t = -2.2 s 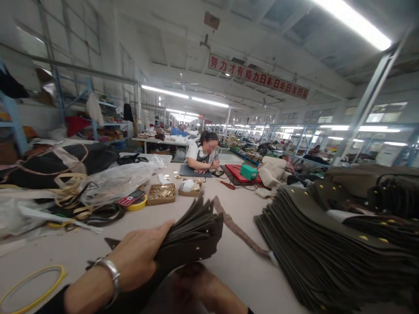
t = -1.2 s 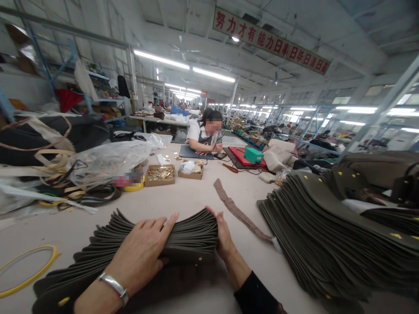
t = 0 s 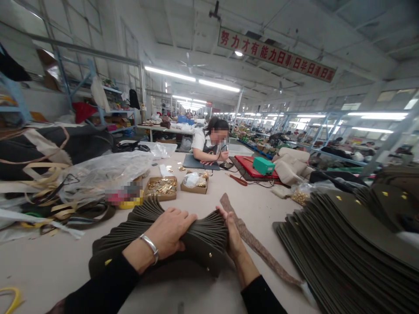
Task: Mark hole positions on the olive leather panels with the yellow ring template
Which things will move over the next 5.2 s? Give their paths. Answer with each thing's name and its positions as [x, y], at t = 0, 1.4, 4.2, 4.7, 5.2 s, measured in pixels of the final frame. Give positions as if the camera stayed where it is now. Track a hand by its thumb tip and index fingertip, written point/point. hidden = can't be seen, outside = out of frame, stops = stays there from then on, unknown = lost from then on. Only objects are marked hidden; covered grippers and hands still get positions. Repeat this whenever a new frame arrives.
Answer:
stack of olive leather panels: [160, 240] [167, 237] [167, 273] [174, 249] [169, 256]
yellow tape ring: [5, 301] [5, 301] [17, 282] [53, 282] [85, 283]
left hand: [181, 247]/[196, 221] [182, 254]/[197, 213] outside unknown
right hand: [230, 210]/[215, 207] [207, 219]/[213, 202] [225, 247]/[224, 234] [216, 207]/[216, 206] unknown

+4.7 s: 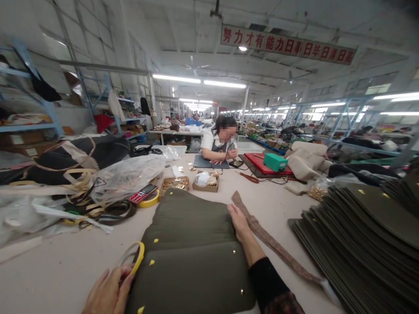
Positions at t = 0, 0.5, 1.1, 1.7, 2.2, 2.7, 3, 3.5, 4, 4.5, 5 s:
stack of olive leather panels: [191, 244] [187, 249] [178, 259] stops
yellow tape ring: [82, 281] [116, 273] [98, 309] outside outside outside outside outside [199, 294] stops

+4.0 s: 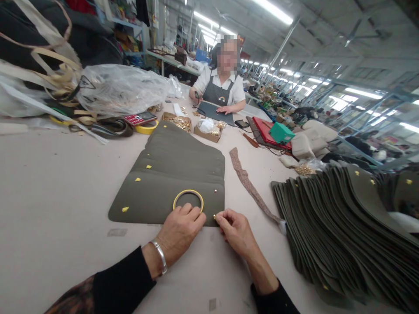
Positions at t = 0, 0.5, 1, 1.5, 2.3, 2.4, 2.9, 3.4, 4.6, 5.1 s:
yellow tape ring: [188, 205] [188, 204] [188, 205] [186, 202] [188, 225] [189, 225] [198, 215] [191, 212] [191, 211] [184, 203]
olive leather panel: [168, 201] [168, 201] [168, 201] [166, 204] [165, 217] stops
left hand: [199, 221]/[198, 224] [200, 222]/[199, 225] [198, 220]/[199, 224] [193, 216]/[196, 221] [200, 240]/[208, 225] [200, 239]/[205, 236] [207, 231]/[209, 236] [202, 229]/[202, 233] [200, 226]/[202, 232] [196, 216]/[198, 218]
right hand: [218, 216]/[217, 224] [216, 215]/[215, 223] [219, 220]/[214, 223] [215, 221]/[211, 224] [211, 241]/[203, 244] [213, 240]/[206, 244] [221, 217]/[222, 223] [220, 219]/[216, 225] [225, 219]/[219, 220] [221, 222]/[215, 230]

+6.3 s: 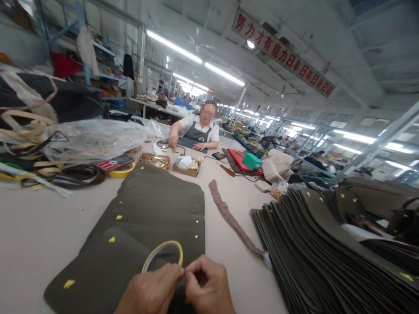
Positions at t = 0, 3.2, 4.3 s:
yellow tape ring: [163, 261] [177, 228] [173, 233]
left hand: [176, 278]/[183, 285] [185, 240]/[190, 223] [186, 240]/[187, 250]
right hand: [188, 273]/[185, 281] [200, 230]/[197, 229] [196, 244]/[192, 249]

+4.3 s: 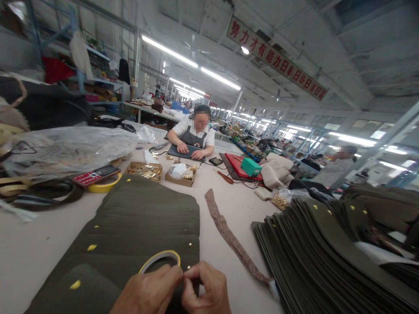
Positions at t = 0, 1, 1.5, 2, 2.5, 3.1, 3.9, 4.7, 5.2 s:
yellow tape ring: [160, 269] [160, 267] [160, 265] [154, 254] [150, 247] [165, 261] [162, 268] [159, 271] [159, 269]
olive leather panel: [128, 277] [128, 277] [128, 277] [121, 295] outside stops
left hand: [175, 281]/[177, 292] [172, 285]/[176, 288] [170, 283]/[175, 287] [165, 269]/[170, 271] [160, 257]/[167, 259] [178, 277]/[189, 255] [175, 288]/[175, 296] [174, 286]/[173, 295] [174, 285]/[173, 294]
right hand: [189, 282]/[184, 289] [193, 267]/[191, 277] [195, 264]/[196, 248] [194, 268]/[187, 274] [186, 295]/[181, 301] [189, 279]/[180, 282] [194, 271]/[196, 277] [191, 292]/[185, 302] [195, 285]/[191, 290]

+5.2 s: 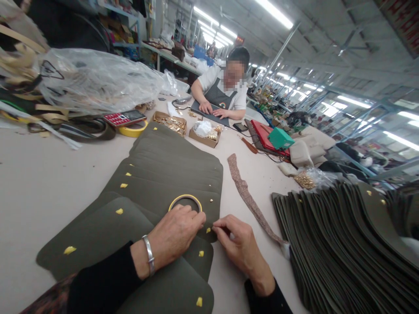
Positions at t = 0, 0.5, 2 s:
left hand: [199, 224]/[198, 230] [199, 217]/[203, 220] [197, 227]/[198, 229]
right hand: [217, 229]/[213, 231] [213, 232]/[208, 236] [214, 212]/[211, 217]

